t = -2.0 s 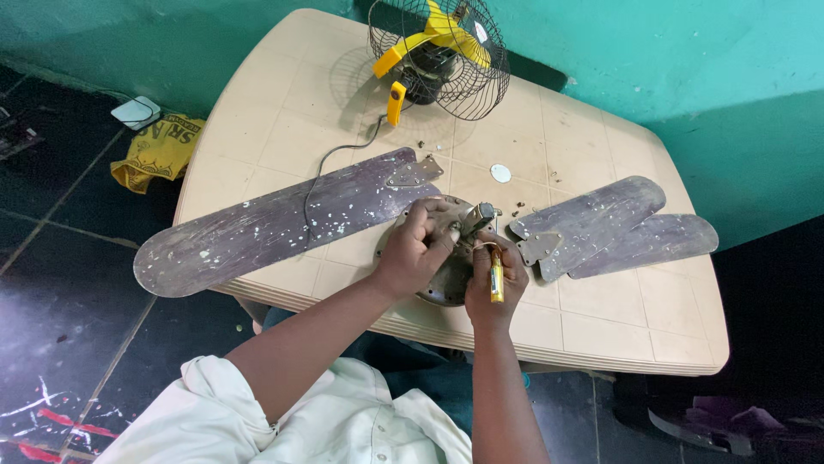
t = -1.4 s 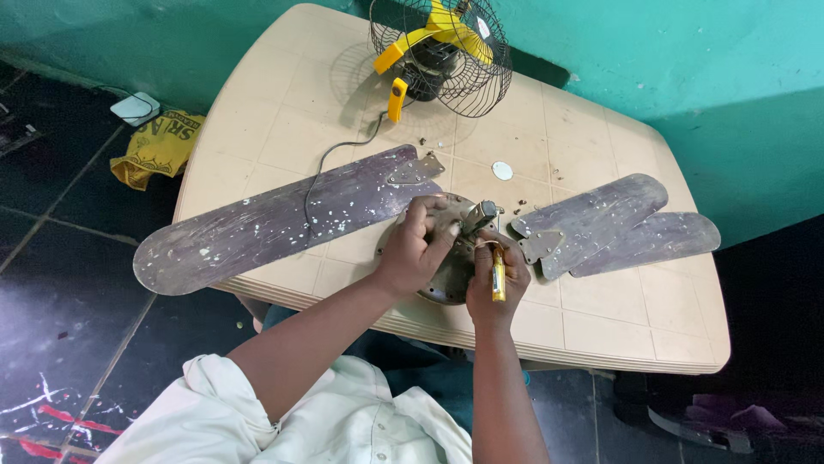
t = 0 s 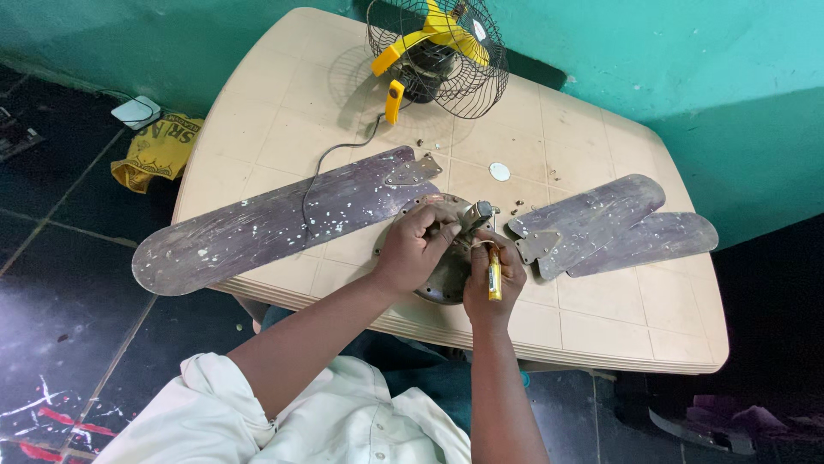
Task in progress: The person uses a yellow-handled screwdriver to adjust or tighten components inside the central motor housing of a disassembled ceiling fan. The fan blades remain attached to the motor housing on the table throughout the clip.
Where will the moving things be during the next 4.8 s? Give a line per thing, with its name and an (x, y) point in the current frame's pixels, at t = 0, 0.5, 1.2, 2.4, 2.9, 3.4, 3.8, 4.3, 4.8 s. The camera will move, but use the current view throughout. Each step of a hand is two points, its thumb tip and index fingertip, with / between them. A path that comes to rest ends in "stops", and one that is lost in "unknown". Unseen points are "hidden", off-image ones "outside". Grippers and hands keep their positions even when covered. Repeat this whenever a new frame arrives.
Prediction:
left hand: (455, 228)/(453, 219) (452, 238)/(457, 221) (452, 236)/(459, 216) (400, 232)/(401, 219) (380, 256)/(379, 247) (383, 240)/(382, 230) (443, 234)/(452, 223) (447, 236)/(455, 220) (448, 235)/(446, 208)

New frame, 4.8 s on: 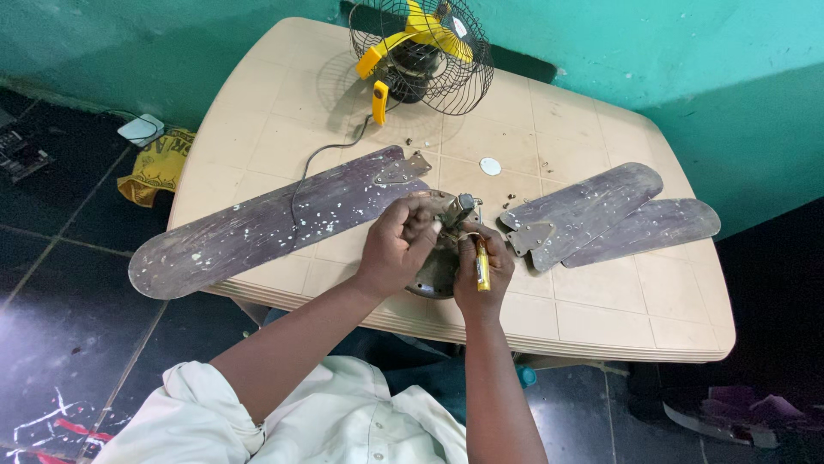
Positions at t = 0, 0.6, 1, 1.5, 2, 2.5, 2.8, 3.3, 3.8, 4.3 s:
left hand: (436, 228)/(432, 201) (438, 223)/(435, 218) (439, 220)/(438, 210) (434, 240)/(440, 213) (441, 232)/(430, 214) (437, 242)/(433, 207) (441, 238)/(434, 203) (443, 228)/(445, 215) stops

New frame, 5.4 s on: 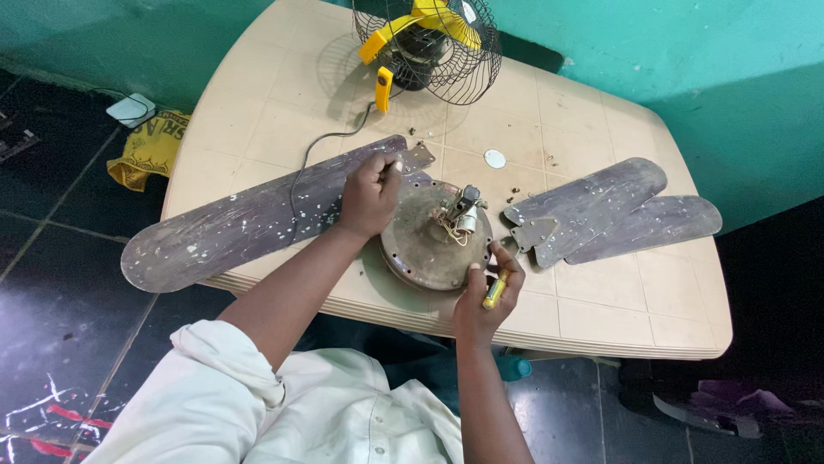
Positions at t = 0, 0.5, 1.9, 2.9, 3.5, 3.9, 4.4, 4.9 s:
yellow-handled screwdriver: (496, 289) (497, 292) (532, 260) (542, 210) (528, 280) (514, 273) stops
gray-purple ceiling fan blade: (588, 209) (588, 209) (588, 209) (589, 203) (591, 209) (590, 214) (594, 214) (606, 216)
left hand: (398, 167)/(396, 165) (398, 186)/(396, 181) (411, 191)/(420, 182) (402, 176)/(402, 191) (402, 178)/(400, 189) (401, 176)/(401, 187) (402, 179)/(402, 190) (405, 183)/(398, 195)
right hand: (475, 269)/(497, 251) (483, 269)/(492, 257) (520, 243)/(540, 236) (529, 186)/(537, 188) (520, 259)/(527, 259) (511, 256)/(519, 257) (512, 258)/(522, 258) (516, 265)/(521, 261)

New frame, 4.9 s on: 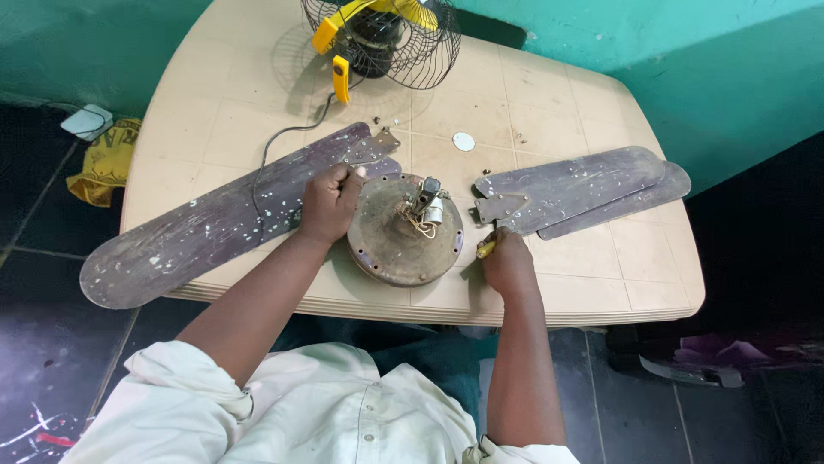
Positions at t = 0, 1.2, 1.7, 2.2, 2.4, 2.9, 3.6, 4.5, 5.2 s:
yellow-handled screwdriver: (487, 247) (520, 267) (545, 255) (534, 233) (545, 230) (557, 226) (525, 297) (527, 317) (499, 290)
gray-purple ceiling fan blade: (570, 188) (590, 192) (586, 193) (581, 191) (581, 191) (579, 192) (567, 239) (562, 252) (557, 255)
left hand: (363, 171)/(358, 184) (491, 255)/(488, 243) (481, 278)/(473, 266) (446, 206)/(443, 192) (442, 202)/(449, 189) (447, 202)/(449, 189) (460, 270)/(457, 263) (462, 266)/(457, 252) (439, 244)/(439, 245)
right hand: (487, 245)/(492, 240) (496, 253)/(496, 247) (529, 232)/(529, 240) (526, 224)/(532, 234) (533, 214)/(534, 223) (536, 209)/(545, 206) (512, 270)/(516, 272) (508, 288)/(505, 288) (474, 261)/(478, 259)

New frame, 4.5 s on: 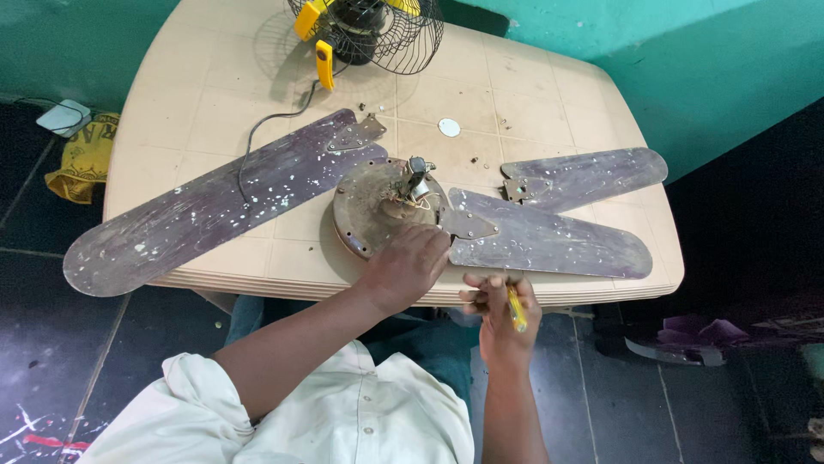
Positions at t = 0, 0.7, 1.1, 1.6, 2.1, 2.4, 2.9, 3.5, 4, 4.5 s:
yellow-handled screwdriver: (515, 307) (486, 280) (480, 297) (503, 289) (513, 267) (514, 267) (515, 266) (518, 274) (513, 302) (526, 290)
gray-purple ceiling fan blade: (546, 240) (541, 244) (538, 243) (554, 245) (571, 236) (572, 237) (570, 238) (568, 239) (562, 251) (580, 268)
left hand: (449, 257)/(444, 243) (427, 237)/(427, 237) (427, 242)/(424, 240) (439, 240)/(434, 239) (442, 244)/(442, 239) (439, 244)/(440, 237) (437, 264)/(442, 245) (464, 299)/(462, 273) (480, 268)/(491, 259) (477, 266)/(490, 260)
right hand: (495, 279)/(492, 279) (461, 252)/(465, 250) (471, 267)/(475, 268) (500, 256)/(503, 257) (519, 239)/(518, 240) (519, 239)/(518, 240) (518, 238)/(517, 241) (522, 244)/(520, 247) (511, 271)/(512, 272) (506, 256)/(508, 253)

